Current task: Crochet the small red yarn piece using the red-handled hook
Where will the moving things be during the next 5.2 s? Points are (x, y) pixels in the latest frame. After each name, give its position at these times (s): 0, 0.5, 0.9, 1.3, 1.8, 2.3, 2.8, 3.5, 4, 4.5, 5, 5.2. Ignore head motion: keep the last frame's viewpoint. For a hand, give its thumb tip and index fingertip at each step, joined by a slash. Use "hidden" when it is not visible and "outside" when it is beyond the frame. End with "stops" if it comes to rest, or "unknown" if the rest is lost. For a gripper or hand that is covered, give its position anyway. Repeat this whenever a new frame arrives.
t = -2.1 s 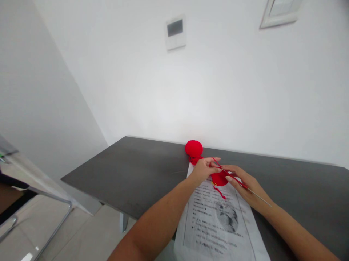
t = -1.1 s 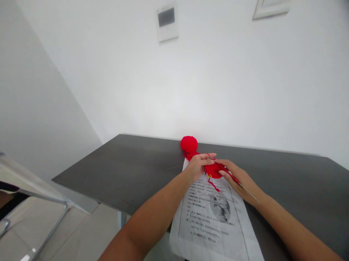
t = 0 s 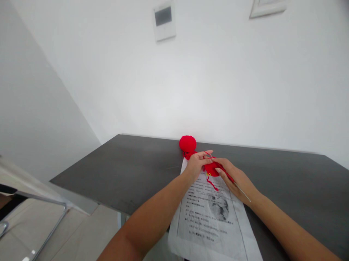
red-handled crochet hook: (229, 176) (229, 175) (229, 175) (231, 175) (230, 174) (231, 174) (232, 173) (236, 173) (241, 167) (239, 173) (235, 176) (235, 176)
small red crochet piece: (212, 168) (212, 168) (211, 168) (207, 165) (206, 165) (205, 165) (204, 165) (205, 168) (206, 172) (208, 175) (210, 173) (206, 171)
left hand: (215, 160)/(214, 151) (215, 161)/(213, 150) (215, 162)/(213, 149) (208, 160)/(209, 149) (205, 160)/(208, 159) (205, 161)/(209, 156) (205, 161)/(209, 158) (206, 165)/(207, 163) (209, 167)/(211, 160) (211, 170)/(216, 160) (214, 168)/(217, 157) (214, 167)/(217, 158)
right hand: (217, 169)/(211, 162) (218, 170)/(211, 161) (218, 169)/(212, 161) (218, 168)/(213, 162) (218, 169)/(211, 164) (217, 168)/(211, 164) (219, 169)/(211, 166) (222, 170)/(214, 169) (225, 164)/(219, 163) (222, 168)/(216, 166) (220, 169)/(213, 165) (219, 169)/(213, 166)

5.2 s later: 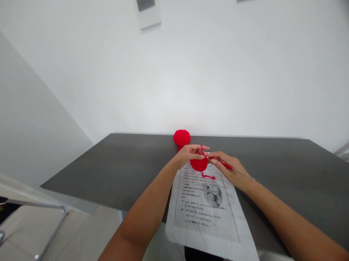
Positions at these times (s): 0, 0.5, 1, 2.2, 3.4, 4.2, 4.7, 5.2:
red-handled crochet hook: (227, 165) (223, 168) (227, 164) (228, 163) (229, 163) (227, 169) (229, 164) (230, 157)
small red crochet piece: (199, 162) (201, 167) (204, 159) (204, 166) (188, 160) (186, 162) (186, 161) (192, 163)
left hand: (207, 158)/(210, 149) (211, 164)/(215, 152) (210, 155)/(210, 145) (210, 162)/(214, 154) (197, 158)/(202, 152) (195, 159)/(200, 156) (194, 161)/(198, 157) (198, 160)/(201, 156)
right hand: (212, 160)/(206, 157) (211, 164)/(205, 161) (214, 159)/(208, 154) (213, 160)/(208, 159) (214, 160)/(208, 158) (213, 166)/(206, 162) (213, 163)/(207, 163) (218, 153)/(213, 153)

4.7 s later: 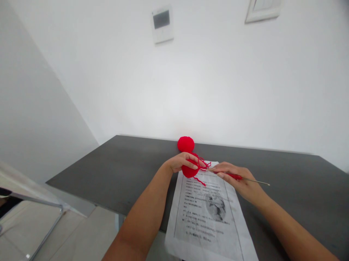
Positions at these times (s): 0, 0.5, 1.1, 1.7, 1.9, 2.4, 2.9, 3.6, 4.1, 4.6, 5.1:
red-handled crochet hook: (234, 176) (236, 169) (232, 177) (239, 171) (240, 170) (244, 170) (242, 174) (232, 179) (232, 180) (226, 180) (229, 175)
small red crochet piece: (190, 169) (196, 171) (203, 176) (207, 172) (206, 172) (205, 174) (204, 174) (207, 169) (210, 169) (210, 169) (205, 166)
left hand: (198, 170)/(203, 166) (203, 170)/(205, 165) (210, 172)/(214, 160) (211, 164)/(213, 159) (209, 164)/(211, 160) (209, 167)/(212, 162) (209, 167)/(210, 165) (209, 163)/(212, 156) (214, 162)/(213, 155) (214, 162)/(212, 154) (206, 162)/(209, 155)
right hand: (218, 174)/(212, 173) (224, 164)/(218, 163) (215, 172)/(214, 170) (220, 165)/(218, 165) (221, 165)/(219, 166) (224, 166)/(221, 168) (222, 169)/(217, 172) (217, 171)/(211, 169) stops

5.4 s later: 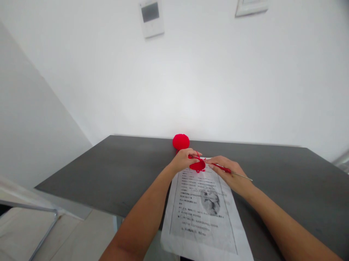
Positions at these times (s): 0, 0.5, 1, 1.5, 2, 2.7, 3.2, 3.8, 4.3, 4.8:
red-handled crochet hook: (225, 169) (228, 167) (231, 166) (228, 168) (232, 165) (230, 165) (227, 168) (221, 175) (225, 173) (224, 174)
small red crochet piece: (197, 165) (198, 167) (199, 172) (199, 168) (200, 167) (202, 168) (203, 168) (204, 168) (198, 171) (197, 171)
left hand: (198, 161)/(201, 159) (199, 163)/(202, 162) (202, 166)/(203, 163) (203, 164)/(204, 161) (202, 160)/(204, 152) (206, 166)/(207, 147) (211, 163)/(205, 144) (210, 160)/(208, 149) (204, 168)/(210, 155) (205, 167)/(210, 154)

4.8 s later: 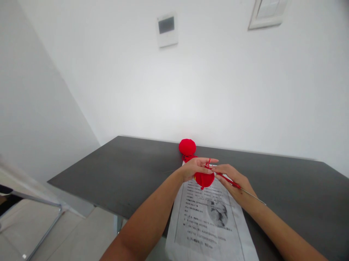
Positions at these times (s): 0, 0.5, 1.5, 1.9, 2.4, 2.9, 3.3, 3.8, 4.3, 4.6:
red-handled crochet hook: (234, 183) (235, 186) (240, 186) (241, 186) (241, 185) (242, 185) (244, 179) (240, 181) (236, 182) (241, 178)
small red crochet piece: (204, 178) (202, 174) (196, 171) (195, 171) (193, 171) (194, 172) (195, 173) (203, 174) (206, 175) (208, 173)
left hand: (213, 174)/(218, 161) (211, 171)/(217, 157) (205, 170)/(213, 160) (203, 170)/(212, 162) (202, 171)/(211, 163) (203, 172)/(212, 165) (204, 173)/(210, 166) (212, 172)/(215, 161) (214, 175)/(217, 159) (213, 171)/(216, 158)
right hand: (217, 177)/(211, 171) (220, 178)/(211, 172) (222, 179)/(215, 175) (223, 180)/(216, 176) (222, 179)/(216, 177) (223, 178)/(217, 176) (224, 174)/(219, 174) (220, 174)/(216, 172) (219, 174)/(214, 173) (221, 171)/(218, 170)

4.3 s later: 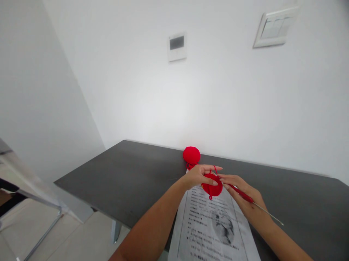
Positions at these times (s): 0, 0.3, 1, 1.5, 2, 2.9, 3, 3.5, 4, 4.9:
red-handled crochet hook: (244, 196) (249, 191) (249, 191) (249, 191) (248, 192) (250, 192) (250, 192) (254, 192) (250, 194) (243, 198)
left hand: (220, 186)/(223, 169) (220, 182)/(222, 169) (218, 180)/(221, 169) (218, 179)/(220, 169) (218, 180)/(220, 169) (218, 180)/(220, 169) (218, 180)/(221, 169) (218, 181)/(220, 171) (217, 180)/(220, 171) (221, 180)/(220, 165)

